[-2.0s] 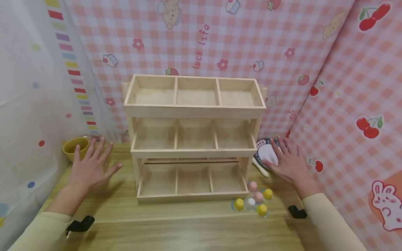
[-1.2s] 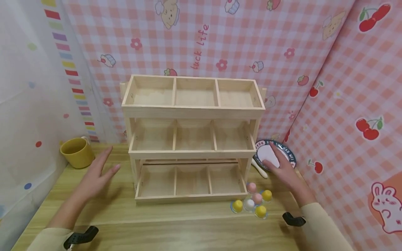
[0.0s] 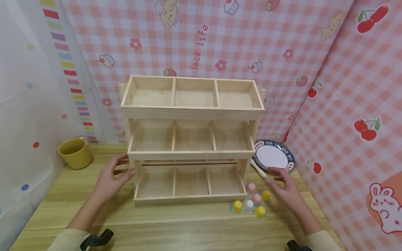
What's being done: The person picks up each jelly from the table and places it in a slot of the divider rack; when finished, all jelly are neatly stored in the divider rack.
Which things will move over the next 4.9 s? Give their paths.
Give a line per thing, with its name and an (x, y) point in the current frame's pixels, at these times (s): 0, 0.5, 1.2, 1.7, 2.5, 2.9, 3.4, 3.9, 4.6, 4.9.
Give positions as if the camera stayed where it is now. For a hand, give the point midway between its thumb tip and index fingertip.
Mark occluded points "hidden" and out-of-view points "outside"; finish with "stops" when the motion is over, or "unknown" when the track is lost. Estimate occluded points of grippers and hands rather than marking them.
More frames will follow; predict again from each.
yellow jelly cup: (266, 196) (266, 196) (268, 195) (266, 185) (219, 179) (196, 181) (170, 182) (157, 181) (147, 191) (147, 191)
right hand: (263, 172) (263, 186) (264, 191) (263, 182) (218, 177) (195, 178) (170, 180) (158, 178) (148, 185) (148, 185)

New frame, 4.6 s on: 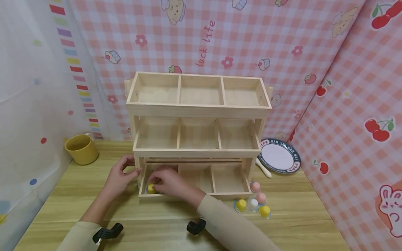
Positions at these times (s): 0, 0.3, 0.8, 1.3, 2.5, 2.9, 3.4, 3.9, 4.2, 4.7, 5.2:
yellow jelly cup: (264, 211) (264, 211) (264, 211) (264, 211) (264, 210) (264, 211) (268, 207) (261, 196) (248, 191) (227, 186) (206, 183)
right hand: (153, 182) (153, 182) (170, 180) (212, 186) (259, 206) (259, 208) (264, 204) (257, 194) (245, 189) (224, 185) (204, 182)

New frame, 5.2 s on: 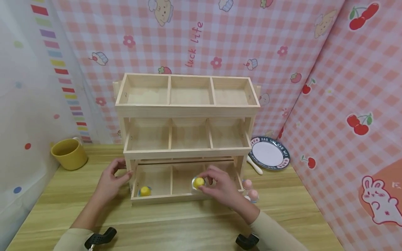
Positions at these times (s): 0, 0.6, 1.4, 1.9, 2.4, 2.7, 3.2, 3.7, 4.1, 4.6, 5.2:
yellow jelly cup: (199, 183) (179, 184) (158, 183) (156, 187) (158, 190) stops
right hand: (197, 181) (178, 183) (158, 182) (157, 184) (157, 185) (159, 183) (169, 182) (195, 183) (216, 186) (231, 193) (232, 198)

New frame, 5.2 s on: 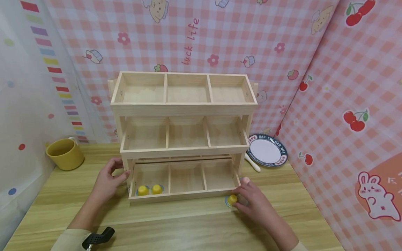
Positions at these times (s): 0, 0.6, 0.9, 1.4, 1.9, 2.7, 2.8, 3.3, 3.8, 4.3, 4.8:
yellow jelly cup: (232, 200) (232, 204) (231, 206) (228, 203) (224, 197) (208, 187) (205, 187) (192, 183) (182, 183) (179, 183) (178, 184)
right hand: (230, 196) (228, 200) (228, 203) (225, 199) (221, 194) (205, 185) (203, 185) (190, 180) (181, 180) (178, 180) (177, 181)

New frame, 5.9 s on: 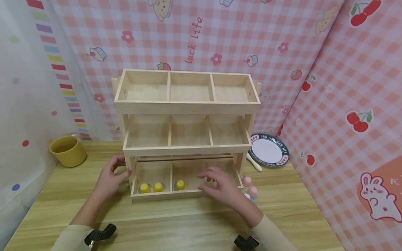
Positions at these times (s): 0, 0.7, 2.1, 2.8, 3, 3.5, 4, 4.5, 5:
white jelly cup: (247, 197) (247, 197) (244, 202) (243, 198) (240, 195) (230, 188) (215, 183) (202, 181) (196, 179)
right hand: (197, 180) (237, 189) (239, 199) (239, 196) (236, 193) (226, 186) (211, 181) (199, 179) (194, 177)

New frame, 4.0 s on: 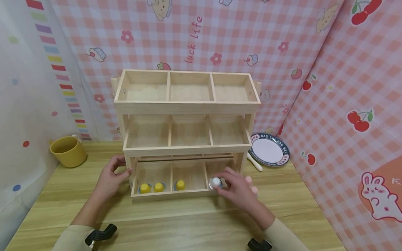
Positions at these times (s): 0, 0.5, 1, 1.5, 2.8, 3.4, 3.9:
white jelly cup: (215, 183) (202, 181) (196, 179) (194, 181) (194, 184) stops
right hand: (212, 181) (199, 179) (194, 177) (193, 178) (198, 177) (220, 181) (241, 182)

